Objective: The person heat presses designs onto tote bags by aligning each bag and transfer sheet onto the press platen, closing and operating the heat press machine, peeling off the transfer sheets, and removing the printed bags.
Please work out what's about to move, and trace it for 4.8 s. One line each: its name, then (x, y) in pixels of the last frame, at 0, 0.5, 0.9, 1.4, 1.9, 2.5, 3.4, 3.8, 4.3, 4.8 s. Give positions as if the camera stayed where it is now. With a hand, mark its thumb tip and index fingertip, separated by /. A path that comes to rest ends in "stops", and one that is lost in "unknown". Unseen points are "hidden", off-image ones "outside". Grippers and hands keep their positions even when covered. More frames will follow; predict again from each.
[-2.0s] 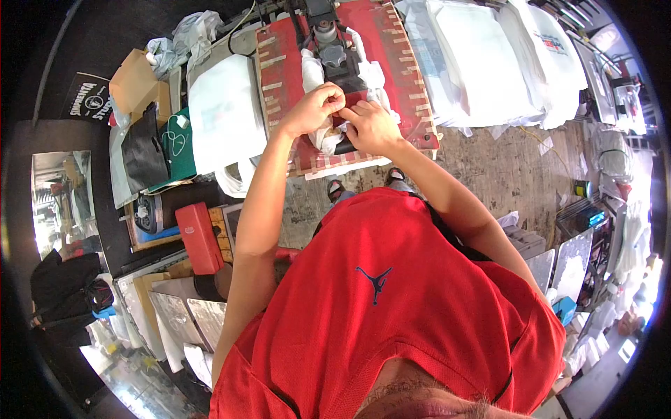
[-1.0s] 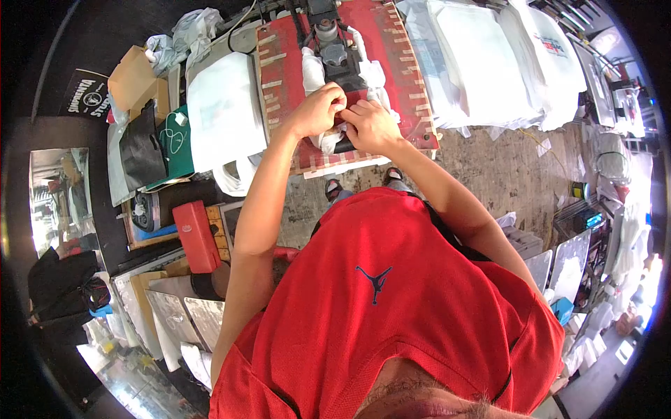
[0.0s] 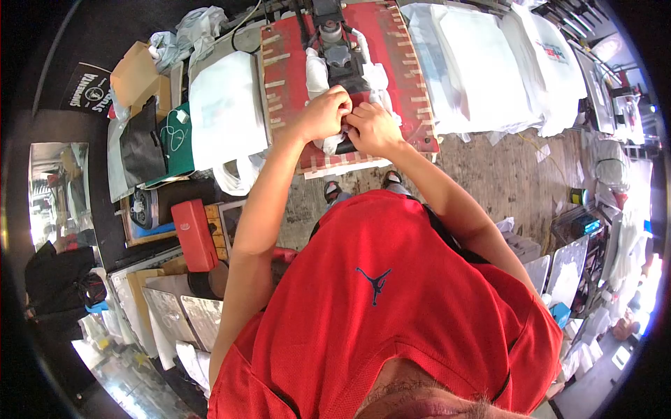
red heat press lid with handle: (347, 82) (344, 81) (342, 76) (346, 75) (348, 76) (346, 79) (343, 19) stops
white tote bag with printed logo: (348, 168) (348, 168) (348, 168) (348, 168) (348, 168) (348, 168) (340, 173) (322, 169) (309, 161) (292, 159)
left hand: (343, 107)/(345, 105) (349, 79)/(338, 80) (336, 48)/(304, 46) (337, 48)/(320, 61) (340, 49)/(317, 57) (325, 119)/(325, 127) (285, 180)/(290, 184) (271, 179)/(273, 178) (271, 200)/(258, 191) (308, 207)/(304, 182)
right hand: (353, 127)/(349, 119) (351, 125)/(354, 122) (341, 126)/(349, 123) (334, 157)/(343, 133) (329, 166)/(342, 133) (390, 165)/(387, 163) (400, 169)/(398, 172) (367, 178)/(369, 182) (346, 187)/(347, 187) (337, 186)/(335, 186)

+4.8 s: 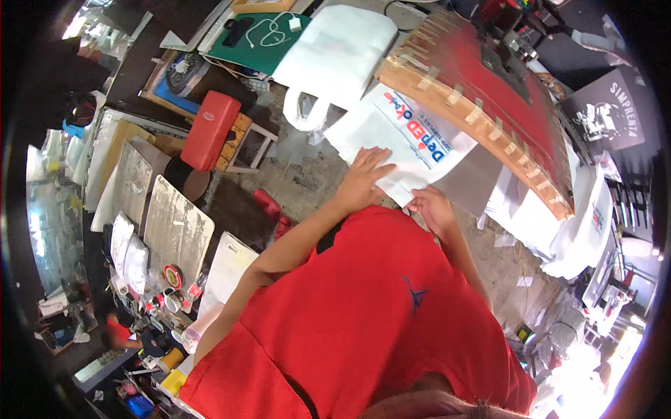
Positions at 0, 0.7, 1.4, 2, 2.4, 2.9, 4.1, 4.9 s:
white tote bag with printed logo: (404, 136) (414, 120) (354, 56) (310, 32) (329, 47) (335, 50) (347, 46) (347, 46)
black fabric sheet: (239, 16) (239, 16) (239, 16) (239, 16) (239, 16) (239, 16) outside (228, 7)
white charger with cable: (273, 31) (273, 31) (273, 31) (273, 31) (273, 31) (273, 31) (285, 34) outside
left hand: (376, 185)/(396, 162) (374, 161)/(391, 150) (323, 104)/(349, 86) outside (279, 85)/(280, 88) (181, 44)/(184, 46) (206, 27)/(210, 25) (264, 14)/outside
right hand: (415, 187)/(411, 185) (417, 183)/(409, 173) (379, 131)/(376, 123) (351, 58)/(333, 54) (352, 46)/(372, 46) (344, 33)/(352, 29) (291, 26)/(292, 17) outside

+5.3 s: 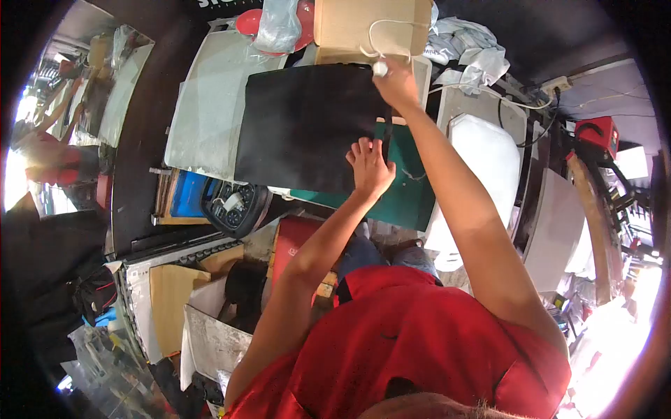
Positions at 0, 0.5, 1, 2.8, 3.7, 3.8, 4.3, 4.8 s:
black fabric sheet: (309, 128) (321, 143) stops
white charger with cable: (383, 54) (369, 78) (369, 78) hidden hidden hidden hidden hidden
plain white tote bag: (587, 273) (587, 273) (587, 273) (587, 273) (587, 273) (597, 266) (598, 279) (588, 304)
left hand: (387, 159)/(379, 141) (437, 221)/(434, 214) (497, 280)/(494, 278) (439, 207)/(446, 206) (470, 319)/(467, 317) (463, 319)/(462, 317) (526, 308)/(522, 309) (555, 278)/(552, 276)
right hand: (379, 70)/(384, 54) (432, 176)/(432, 172) (507, 314)/(506, 309) (537, 298)/(535, 297) (570, 264)/(574, 257) (572, 263)/(574, 257) (593, 269)/(594, 266) (551, 317)/(554, 306)

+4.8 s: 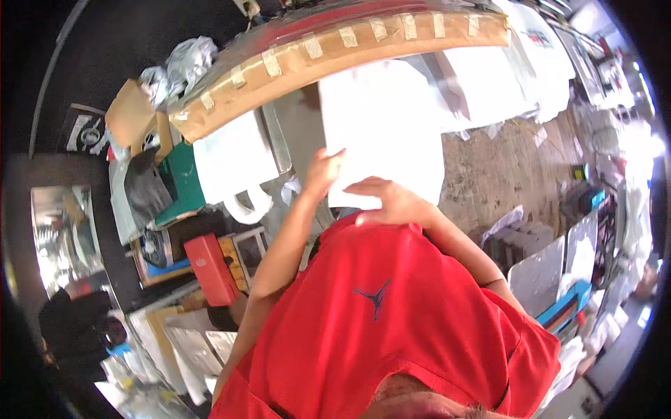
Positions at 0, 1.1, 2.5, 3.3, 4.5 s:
plain white tote bag: (383, 131) (352, 130) (356, 130) (384, 130) (391, 147)
left hand: (345, 147)/(349, 149) (309, 162)/(306, 166) (316, 159)/(308, 158) (381, 166)/(377, 104) (381, 165)/(378, 103)
right hand: (363, 207)/(355, 186) (406, 129)/(415, 127) (408, 128)/(416, 124) (425, 83)/(428, 81) (425, 45)/(421, 44)

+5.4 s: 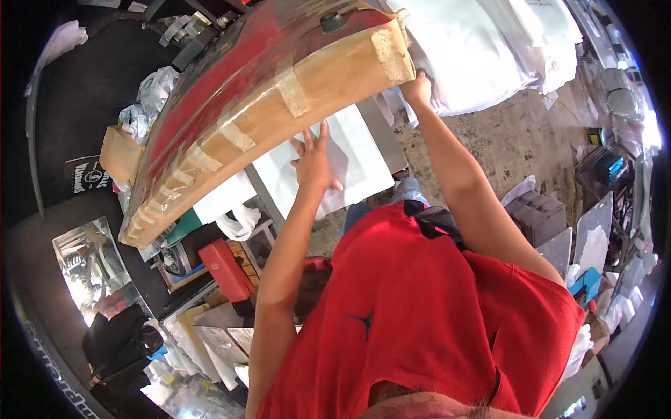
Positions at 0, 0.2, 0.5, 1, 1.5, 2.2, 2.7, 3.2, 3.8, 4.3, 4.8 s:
plain white tote bag: (323, 159) (323, 159) (320, 167) (298, 165) (284, 174) stops
clear logo transfer sheet: hidden hidden hidden (308, 119) (298, 137) (298, 137) (294, 142) stops
left hand: (337, 186)/(323, 118) (336, 186)/(323, 119) (336, 186)/(322, 121) (335, 187)/(325, 131) (303, 214)/(292, 200) (282, 191)/(270, 185) (326, 176)/(304, 152) stops
right hand: (395, 78)/(412, 72) (390, 72)/(412, 63) (392, 66)/(405, 64) (337, 121)/(325, 121) (343, 126)/(338, 118) (344, 127)/(339, 119) (344, 141)/(337, 126) (333, 165)/(338, 135) (333, 165)/(337, 136) (340, 164)/(341, 135) (339, 165)/(343, 135)

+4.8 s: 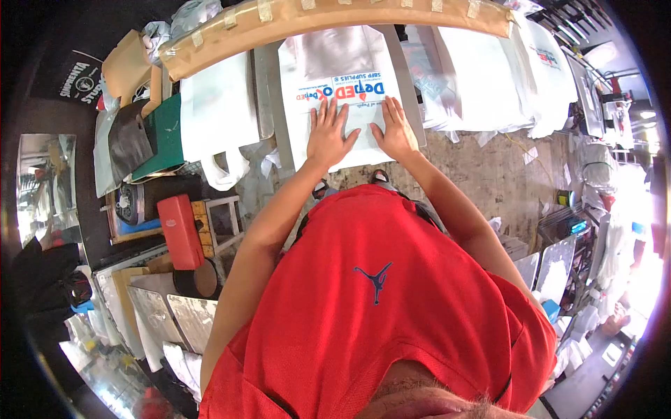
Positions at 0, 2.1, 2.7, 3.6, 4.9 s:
red heat press lid with handle: (335, 10) hidden outside (332, 51) (322, 69)

